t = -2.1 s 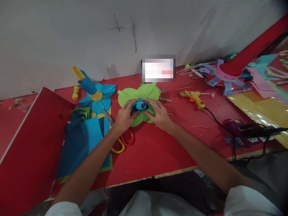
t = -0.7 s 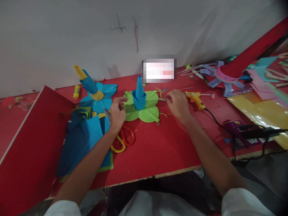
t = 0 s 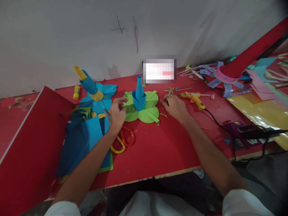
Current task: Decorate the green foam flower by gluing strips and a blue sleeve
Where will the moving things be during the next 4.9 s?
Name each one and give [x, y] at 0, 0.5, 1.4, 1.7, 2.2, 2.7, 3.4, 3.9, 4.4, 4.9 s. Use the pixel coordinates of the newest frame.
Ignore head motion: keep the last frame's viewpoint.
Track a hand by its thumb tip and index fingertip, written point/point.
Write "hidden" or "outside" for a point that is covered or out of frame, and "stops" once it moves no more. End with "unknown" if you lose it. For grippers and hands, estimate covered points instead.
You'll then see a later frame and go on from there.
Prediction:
white pen: [168, 95] [165, 94] [156, 101] [157, 104] [160, 101] [152, 104] [153, 105] [156, 104] [155, 106] [153, 107]
left hand: [123, 109]/[127, 101] [126, 104]/[129, 101] [140, 117]/[143, 117] [137, 119]/[145, 120] [133, 113]/[141, 112] [136, 116]/[141, 115] stops
right hand: [163, 101]/[164, 101] [164, 103]/[161, 98] [155, 109]/[151, 107] [155, 105]/[152, 103] [154, 101]/[154, 103] [148, 107]/[147, 107] [148, 108]/[146, 108] [149, 106]/[147, 107] [148, 107]/[147, 108] [146, 110]/[147, 111]

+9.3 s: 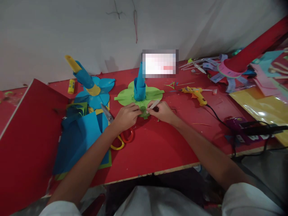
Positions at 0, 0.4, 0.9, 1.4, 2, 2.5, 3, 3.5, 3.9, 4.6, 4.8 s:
left hand: [136, 113]/[142, 115] [136, 113]/[142, 115] [136, 113]/[142, 115] [131, 106]/[133, 89] [133, 106]/[136, 91] [134, 105]/[137, 93] [136, 113]/[142, 111] stops
right hand: [147, 109]/[148, 111] [147, 109]/[148, 110] [146, 109]/[148, 110] [149, 101]/[147, 98] [148, 103]/[147, 94] [148, 104]/[147, 97] [150, 100]/[148, 103] [147, 104]/[146, 105] stops

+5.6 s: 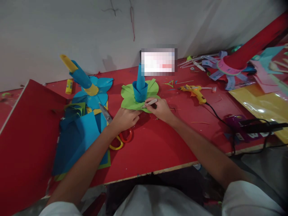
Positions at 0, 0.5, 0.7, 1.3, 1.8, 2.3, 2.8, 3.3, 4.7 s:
white pen: [151, 103] [152, 101] [151, 102] [152, 102] [150, 103] [151, 101] [152, 101] [152, 101] [155, 95]
left hand: [136, 114]/[142, 112] [136, 114]/[142, 112] [136, 114]/[142, 113] [136, 114]/[142, 112] [136, 114]/[142, 112] [136, 114]/[141, 113] [136, 115]/[141, 113] [136, 115]/[142, 113] [134, 107]/[137, 91]
right hand: [146, 104]/[145, 106] [146, 102]/[146, 104] [146, 102]/[146, 103] [147, 104]/[147, 106] [143, 104]/[144, 106] [146, 103]/[145, 104] [147, 102]/[146, 104] [147, 102]/[147, 104] [147, 103]/[147, 97]

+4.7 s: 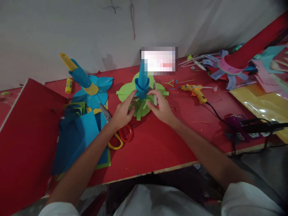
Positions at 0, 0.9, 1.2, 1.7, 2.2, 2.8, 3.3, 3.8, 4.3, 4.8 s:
white pen: [155, 95] [158, 100] [156, 100] [154, 101] [156, 100] [155, 101] [155, 102] [155, 103] stops
left hand: [134, 107]/[138, 90] [136, 112]/[141, 111] [136, 113]/[141, 112] [136, 113]/[141, 112] [136, 113]/[141, 112] [137, 114]/[142, 114] [136, 114]/[142, 113] [138, 116]/[143, 117] stops
right hand: [147, 102]/[148, 96] [150, 98]/[147, 101] [148, 103]/[148, 103] [147, 103]/[149, 104] [148, 101]/[150, 103] [147, 104]/[149, 106] [148, 105]/[150, 107] [147, 106]/[150, 109] [149, 106]/[150, 109] [147, 108]/[149, 112]

